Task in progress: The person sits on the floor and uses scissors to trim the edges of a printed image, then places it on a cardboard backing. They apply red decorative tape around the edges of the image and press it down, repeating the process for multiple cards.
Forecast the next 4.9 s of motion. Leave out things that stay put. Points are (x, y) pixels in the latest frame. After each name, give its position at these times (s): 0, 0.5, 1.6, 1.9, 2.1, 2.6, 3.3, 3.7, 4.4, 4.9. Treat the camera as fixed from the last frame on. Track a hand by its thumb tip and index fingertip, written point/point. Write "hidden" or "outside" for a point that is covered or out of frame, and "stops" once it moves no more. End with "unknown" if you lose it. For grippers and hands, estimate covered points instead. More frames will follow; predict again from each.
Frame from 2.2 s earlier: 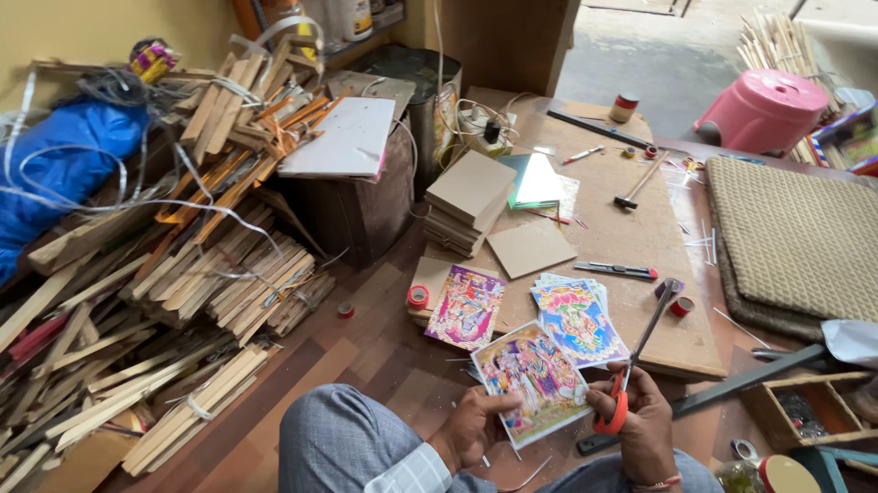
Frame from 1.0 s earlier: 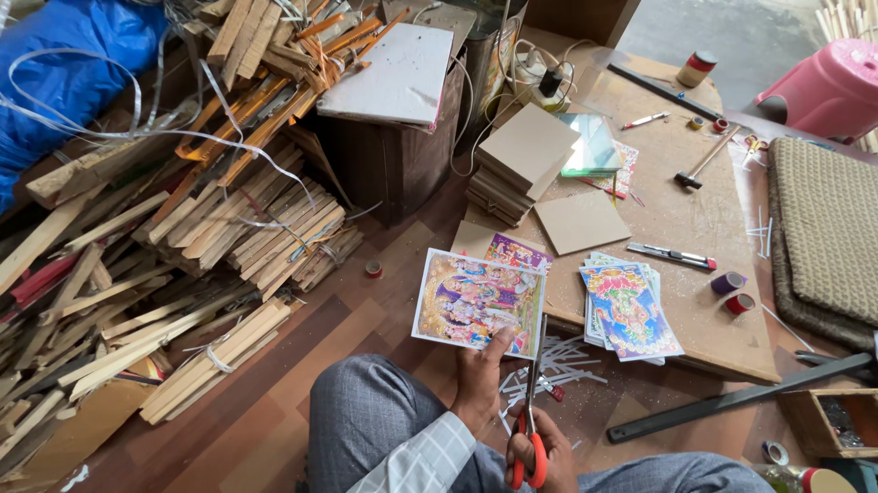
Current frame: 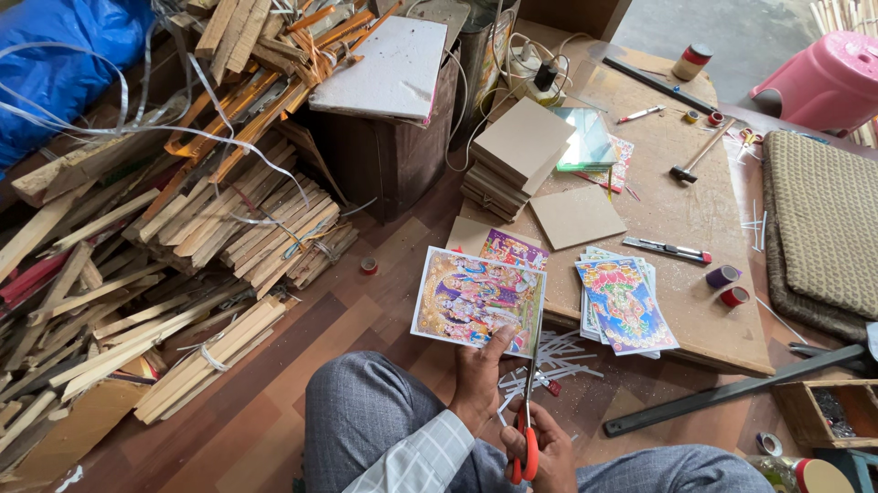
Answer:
gold-toned deity group print: (479, 301) (481, 301) (501, 317) (510, 324) (509, 323) (541, 347) (544, 324) (492, 272) (495, 281) (495, 280)
orange-handled scissors: (527, 408) (526, 409) (538, 399) (549, 397) (546, 399) (629, 382) (596, 381) (532, 399) (525, 406) (527, 406)
left hand: (506, 330)/(504, 317) (508, 329)/(505, 316) (524, 351)/(521, 338) (532, 360)/(532, 350) (530, 360)/(530, 349) (523, 382)/(527, 373) (536, 364)/(539, 356) (492, 315)/(493, 297) (500, 323)/(500, 308) (500, 322)/(500, 308)
right hand: (504, 429)/(511, 405) (496, 425)/(507, 399) (514, 414)/(524, 391) (525, 407)/(530, 395) (519, 407)/(526, 396) (590, 390)/(609, 373) (557, 392)/(578, 374) (518, 425)/(513, 399) (503, 428)/(506, 403) (505, 428)/(509, 404)

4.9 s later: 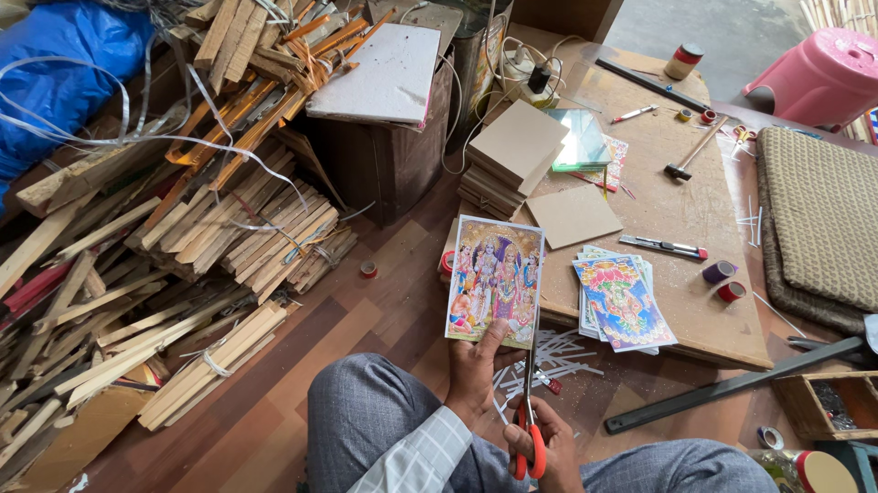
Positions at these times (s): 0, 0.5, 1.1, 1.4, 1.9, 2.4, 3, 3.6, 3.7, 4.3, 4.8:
gold-toned deity group print: (494, 281) (493, 281) (494, 282) (510, 291) (521, 300) (522, 300) (535, 314) (549, 324) (549, 325) (557, 337) (552, 360)
orange-handled scissors: (528, 405) (527, 407) (527, 404) (536, 398) (543, 399) (541, 399) (555, 396) (570, 396) (569, 397) (579, 395) (654, 382)
left hand: (500, 323)/(499, 308) (500, 322)/(498, 308) (501, 322)/(501, 307) (511, 333)/(514, 321) (523, 343)/(526, 332) (521, 342)/(522, 333) (535, 354)/(533, 337) (539, 374)/(540, 372) (539, 373)/(541, 375) (538, 377)/(541, 387) (520, 377)/(531, 372)
right hand: (507, 428)/(511, 404) (502, 426)/(510, 406) (499, 426)/(509, 405) (508, 418)/(516, 399) (518, 410)/(524, 399) (515, 411)/(524, 395) (527, 401)/(532, 386) (547, 392)/(547, 381) (545, 390)/(545, 380) (556, 388)/(555, 380) (613, 379)/(628, 370)

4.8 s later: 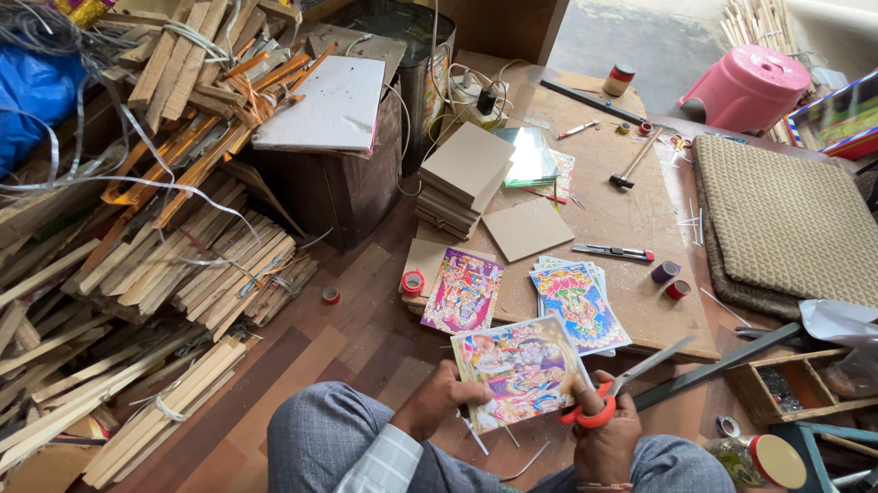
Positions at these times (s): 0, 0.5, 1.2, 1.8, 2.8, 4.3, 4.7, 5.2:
gold-toned deity group print: (520, 371) (526, 348) (438, 309) (442, 310) (441, 312) (473, 331) (472, 331) (514, 339)
orange-handled scissors: (619, 383) (613, 400) (497, 416) (500, 417) (494, 416) (518, 404) (518, 397) (579, 380)
left hand: (488, 392)/(499, 385) (534, 412)/(539, 402) (464, 337)/(469, 327) (469, 340)/(469, 327) (467, 342)/(468, 329) (495, 366)/(497, 359) (491, 366)/(494, 361) (483, 359)/(488, 365)
right hand: (580, 384)/(594, 374) (571, 389)/(592, 380) (479, 442)/(478, 413) (476, 439)/(482, 418) (462, 433)/(475, 410) (487, 411)/(496, 395) (487, 405)/(498, 394) (542, 393)/(560, 375)

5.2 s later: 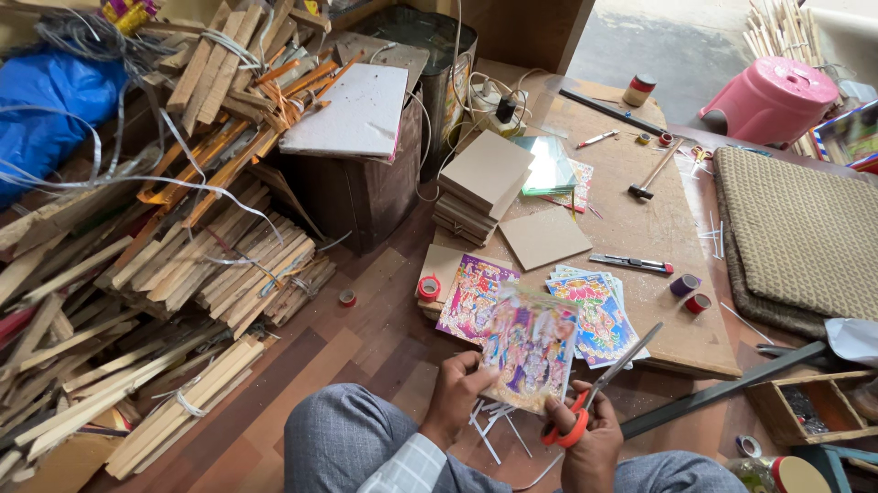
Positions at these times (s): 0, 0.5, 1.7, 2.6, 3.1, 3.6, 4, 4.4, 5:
gold-toned deity group print: (528, 348) (496, 325) (470, 307) (475, 308) (489, 322) (489, 322) (493, 324) (511, 338) (511, 339)
orange-handled scissors: (594, 392) (555, 400) (505, 425) (506, 427) (517, 416) (517, 418) (516, 418) (534, 412) (533, 413)
left hand: (497, 366)/(502, 372) (498, 364)/(505, 371) (480, 346)/(486, 340) (483, 350)/(489, 342) (498, 364)/(500, 365) (497, 365)/(500, 367) (497, 367)/(502, 364) (510, 383)/(517, 382) (510, 380)/(518, 387)
right hand: (556, 403)/(574, 386) (526, 411)/(538, 392) (479, 442)/(485, 425) (481, 441)/(488, 424) (491, 426)/(497, 416) (489, 428)/(497, 415) (491, 429)/(499, 415) (508, 415)/(508, 405) (504, 415)/(508, 404)

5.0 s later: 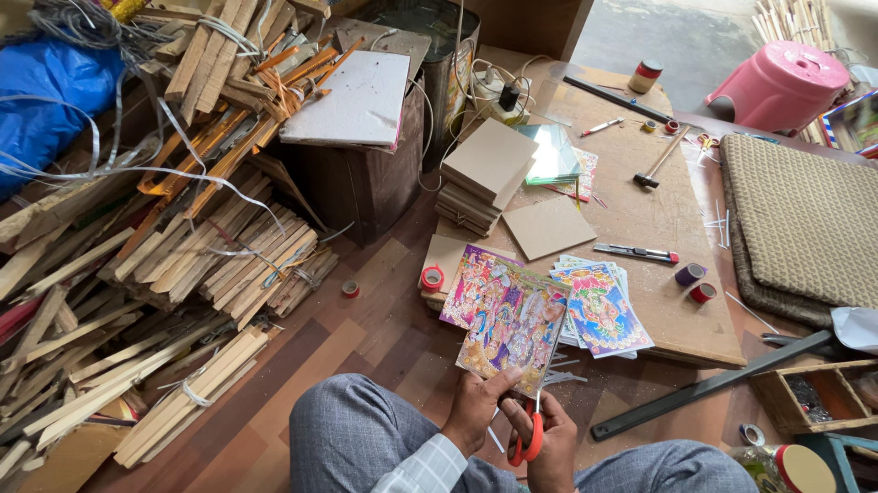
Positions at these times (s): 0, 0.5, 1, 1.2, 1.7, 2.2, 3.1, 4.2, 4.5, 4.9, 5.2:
gold-toned deity group print: (514, 329) (527, 331) (526, 339) (486, 315) (485, 311) (487, 304) (501, 277) (509, 351) (599, 309) (657, 334) (664, 334)
orange-handled scissors: (536, 403) (554, 396) (551, 397) (539, 400) (524, 411) (511, 412) stops
purple-bordered deity print: (473, 283) (473, 283) (473, 283) (473, 283) (473, 283) (473, 283) (546, 262) (584, 374) (627, 316) (671, 346) (673, 351)
left hand: (513, 370)/(521, 377) (519, 380)/(517, 394) (518, 382)/(519, 394) (490, 354)/(488, 344) (488, 337)/(487, 348) (477, 328)/(478, 332) (456, 304)/(453, 292) (472, 342)/(473, 338) (451, 327)/(454, 328) (468, 334)/(468, 333) (469, 331)/(468, 327)
right hand: (507, 404)/(511, 394) (531, 392)/(529, 392) (527, 393)/(526, 394) (510, 401)/(520, 401) (491, 439)/(536, 414) (488, 440)/(513, 416) (586, 352)/(607, 335) (557, 359)/(560, 342) (643, 331)/(656, 321) (682, 353)/(708, 349) (693, 344)/(712, 345)

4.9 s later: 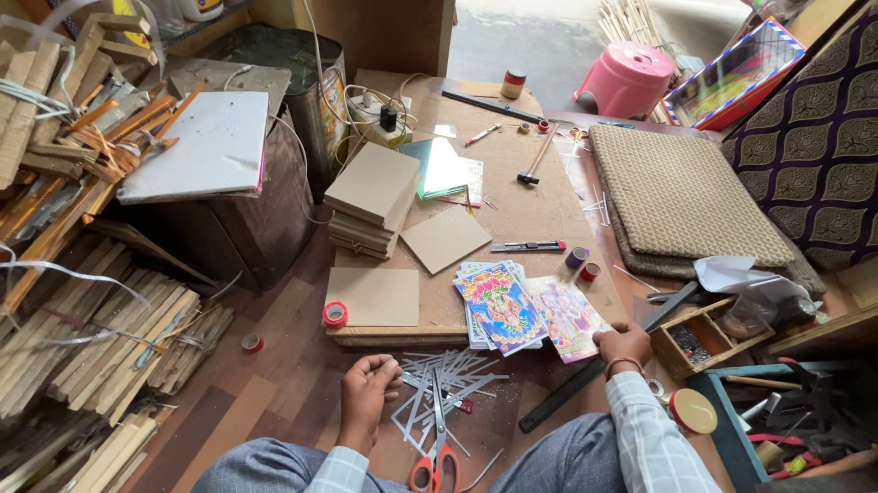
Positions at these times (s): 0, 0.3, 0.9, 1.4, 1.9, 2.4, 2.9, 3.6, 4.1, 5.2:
gold-toned deity group print: (568, 316) (574, 316) (588, 275) (538, 278) (519, 280) (502, 290) (485, 302) (472, 296) (401, 325) (396, 326)
bright red tape roll: (335, 315) (335, 315) (336, 315) (360, 337) (366, 427) stops
brown cardboard backing sheet: (372, 182) (372, 182) (372, 182) (372, 182) (372, 182) (372, 182) (372, 181) (384, 320) (396, 325) (394, 322)
left hand: (393, 360)/(394, 359) (393, 357)/(392, 352) (355, 328)/(339, 310) (357, 342)/(356, 337) (360, 418)/(359, 410) (372, 244)/(338, 226) (382, 220)/(329, 170) (408, 364)/(350, 335) (398, 387)/(369, 340) (379, 378)/(372, 344)
right hand: (591, 329)/(612, 320) (598, 319)/(614, 316) (635, 294)/(635, 293) (583, 309)/(586, 303) (570, 311)/(572, 305) (551, 313)/(553, 308) (539, 323)/(538, 317) (521, 321)/(518, 313) (435, 350)/(439, 345) (427, 368)/(429, 347)

